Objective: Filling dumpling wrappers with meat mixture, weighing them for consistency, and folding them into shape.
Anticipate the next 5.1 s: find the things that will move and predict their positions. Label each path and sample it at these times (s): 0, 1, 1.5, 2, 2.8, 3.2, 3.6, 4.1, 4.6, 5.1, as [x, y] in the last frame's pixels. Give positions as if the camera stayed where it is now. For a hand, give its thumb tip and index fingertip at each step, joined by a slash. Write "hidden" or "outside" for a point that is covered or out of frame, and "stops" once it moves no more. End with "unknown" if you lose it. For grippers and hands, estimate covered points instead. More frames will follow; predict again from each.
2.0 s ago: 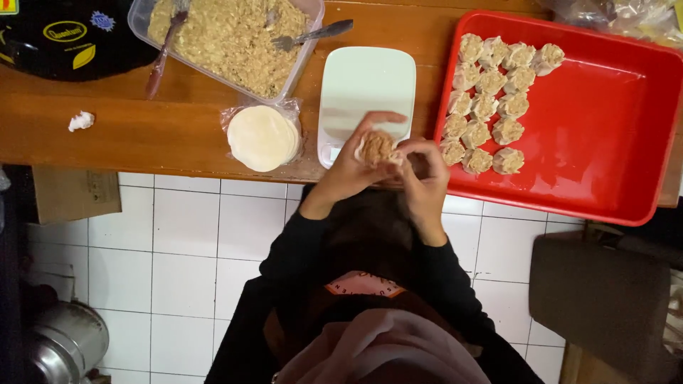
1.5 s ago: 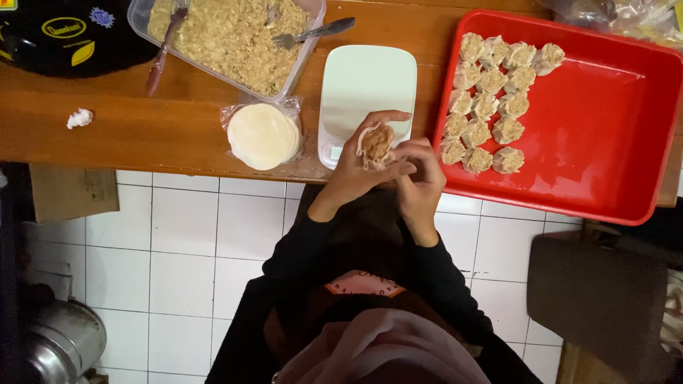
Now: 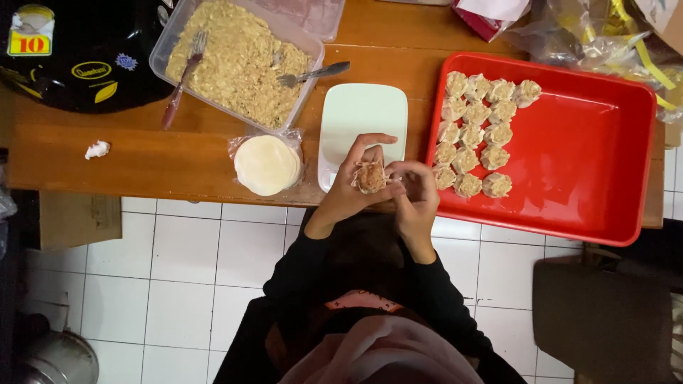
open-topped pleated dumpling: [370, 176] [371, 178] [372, 179] [372, 177] [294, 173] [215, 184] [239, 170] [334, 174] [366, 188] [344, 173]
silver metal fork: [312, 75] [312, 75] [312, 75] [312, 75] [312, 75] [305, 73] [321, 76] [395, 175] [406, 184] [442, 169]
left hand: [399, 194]/[390, 139] [405, 197]/[402, 130] [396, 201]/[390, 143] [401, 193]/[388, 141] [327, 164]/[321, 156] [237, 165]/[233, 174] [263, 150]/[259, 157] [364, 177]/[351, 173] [394, 198]/[375, 184] [375, 171]/[355, 169]
right hand: [394, 176]/[397, 168] [388, 178]/[388, 174] [391, 184]/[389, 179] [395, 177]/[391, 177] [342, 123]/[342, 115] [331, 59]/[322, 66] [329, 75]/[335, 74] [404, 185]/[404, 169] [416, 191]/[420, 188] [457, 180]/[460, 182]

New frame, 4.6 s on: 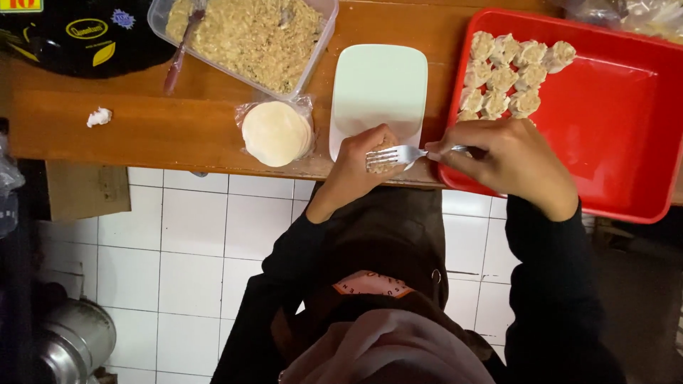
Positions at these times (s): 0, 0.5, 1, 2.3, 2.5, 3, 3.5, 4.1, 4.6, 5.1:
open-topped pleated dumpling: [381, 158] [358, 141] [362, 143] [216, 131] [229, 122] [242, 121] [249, 133] [364, 135] [515, 159] [568, 88]
silver metal fork: [425, 154] [465, 137] [399, 169] [276, 91] [285, 135] [313, 66] [281, 53] [305, 46] stops
left hand: [410, 169]/[391, 154] [392, 139]/[371, 137] [392, 123]/[370, 136] [241, 107]/[226, 115] [257, 104]/[237, 109] [271, 103]/[246, 102] [288, 118]/[271, 126] [386, 170]/[347, 84] [487, 191]/[513, 106] [516, 138]/[526, 78]
right hand: [436, 161]/[440, 157] [480, 149]/[484, 151] [405, 180]/[402, 179] [284, 101]/[288, 99] [298, 139]/[298, 149] [330, 73]/[322, 72] [299, 29]/[296, 33] [357, 162]/[374, 108] [486, 171]/[516, 139] [545, 103]/[566, 76]

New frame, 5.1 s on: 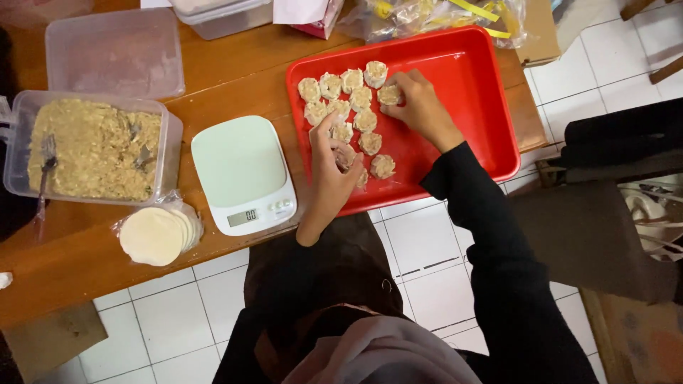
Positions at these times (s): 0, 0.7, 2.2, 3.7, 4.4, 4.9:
open-topped pleated dumpling: [390, 96] [388, 93] [343, 112] stops
round dumpling wrapper: hidden hidden hidden [178, 239] [153, 240] [147, 242]
left hand: [358, 157]/[333, 111] [347, 151]/[322, 120] [164, 252]/[160, 259] [166, 237]/[147, 226] [141, 244]/[153, 241] [137, 244]/[147, 246]
right hand: [385, 111]/[388, 86] [384, 105]/[398, 86] [152, 229]/[158, 221] [187, 226]/[188, 223] [167, 250]/[165, 246] [164, 251]/[158, 249]

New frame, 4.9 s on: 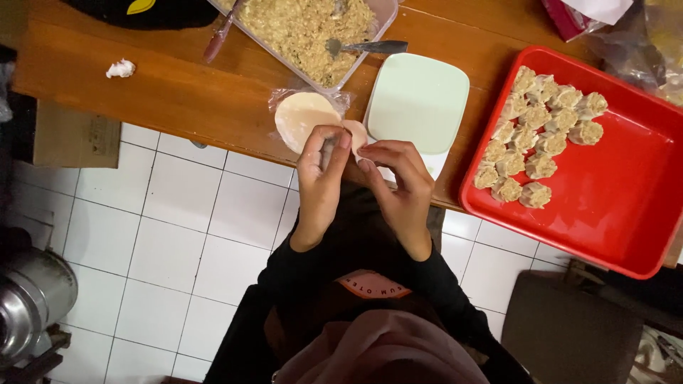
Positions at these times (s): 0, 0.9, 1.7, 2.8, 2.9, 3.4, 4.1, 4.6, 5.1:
silver metal fork: [366, 47] [366, 47] [366, 47] [366, 47] [366, 47] [366, 47] [348, 50] [348, 63] [350, 65]
round dumpling wrapper: [355, 139] [341, 145] [314, 121] [340, 131] [365, 103] [292, 116] [276, 56] stops
round dumpling wrapper: hidden hidden [293, 121] [308, 121] [320, 110] [315, 124] stops
left hand: [346, 134]/[349, 141] [332, 128]/[335, 139] [275, 112]/[280, 121] [288, 110]/[279, 105] [298, 119]/[300, 113] [266, 101]/[288, 77] [246, 49]/[259, 41] [244, 55]/[258, 39] [245, 56]/[261, 38]
right hand: [362, 156]/[364, 152] [346, 136]/[346, 136] [325, 112]/[322, 119] [338, 124]/[342, 119] [362, 117]/[367, 110] [349, 56]/[356, 47] [359, 51]/[363, 62] [342, 65]/[372, 73] [339, 62]/[374, 73]

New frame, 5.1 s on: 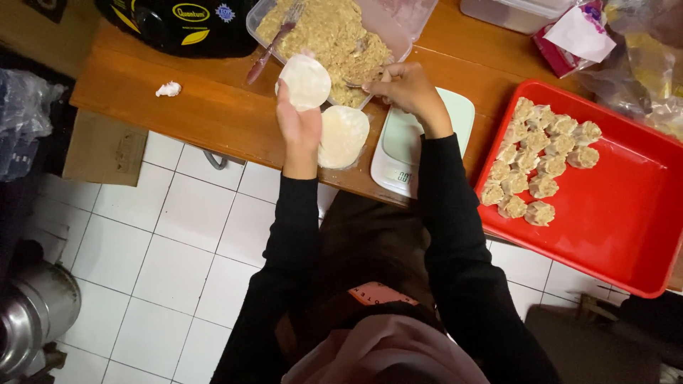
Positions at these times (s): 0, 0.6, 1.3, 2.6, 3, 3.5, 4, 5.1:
silver metal fork: [374, 85] [376, 82] [370, 109] [374, 82] [371, 86] [368, 94] [375, 88] [376, 102]
round dumpling wrapper: [304, 82] [300, 86] [340, 94] [300, 85] [301, 83] [300, 84] [291, 85] [320, 90]
left hand: [280, 79]/[294, 65] [275, 81]/[290, 72] [312, 80]/[333, 70] [273, 80]/[293, 66] [274, 79]/[293, 64] [272, 80]/[294, 66] [261, 83]/[281, 65] [294, 76]/[321, 61]
right hand: [363, 85]/[394, 93] [366, 77]/[392, 96] [374, 120]/[382, 121] [386, 76]/[386, 85] [385, 93]/[393, 100] [370, 98]/[378, 105] [376, 88]/[393, 96] [386, 111]/[398, 121]

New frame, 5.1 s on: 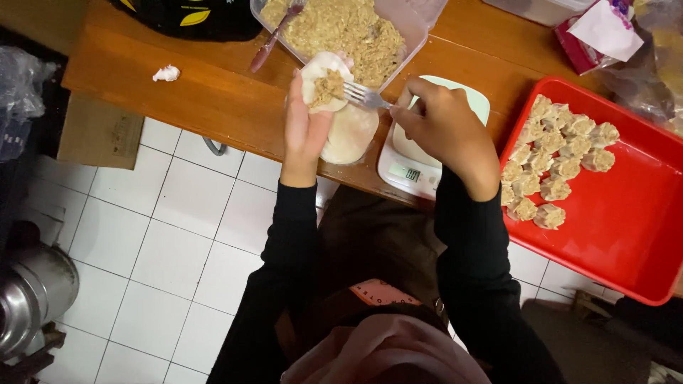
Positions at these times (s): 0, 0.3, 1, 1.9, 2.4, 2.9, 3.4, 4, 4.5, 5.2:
silver metal fork: [388, 106] [370, 94] [374, 88] [361, 82] [375, 85] [391, 97] [385, 120] [466, 113] [495, 126] [511, 124]
round dumpling wrapper: [326, 83] [321, 83] [298, 65] [288, 64] [318, 75] [327, 79] [347, 89] [373, 105] [431, 126] [450, 123]
left hand: [299, 68]/[328, 52] [296, 70]/[324, 56] [271, 63]/[285, 49] [257, 63]/[272, 42] [292, 63]/[314, 44] [337, 93]/[301, 66] [323, 79]/[346, 66] [350, 90]/[377, 77] [410, 107]/[424, 99] [443, 104]/[418, 75]
right hand: [396, 112]/[409, 123] [383, 102]/[395, 106] [382, 94]/[379, 100] [363, 86]/[376, 92] [379, 89]/[395, 102] [399, 102]/[417, 113] [398, 135]/[398, 142] [438, 132]/[428, 138] [462, 140]/[461, 144] [486, 131]/[483, 133]

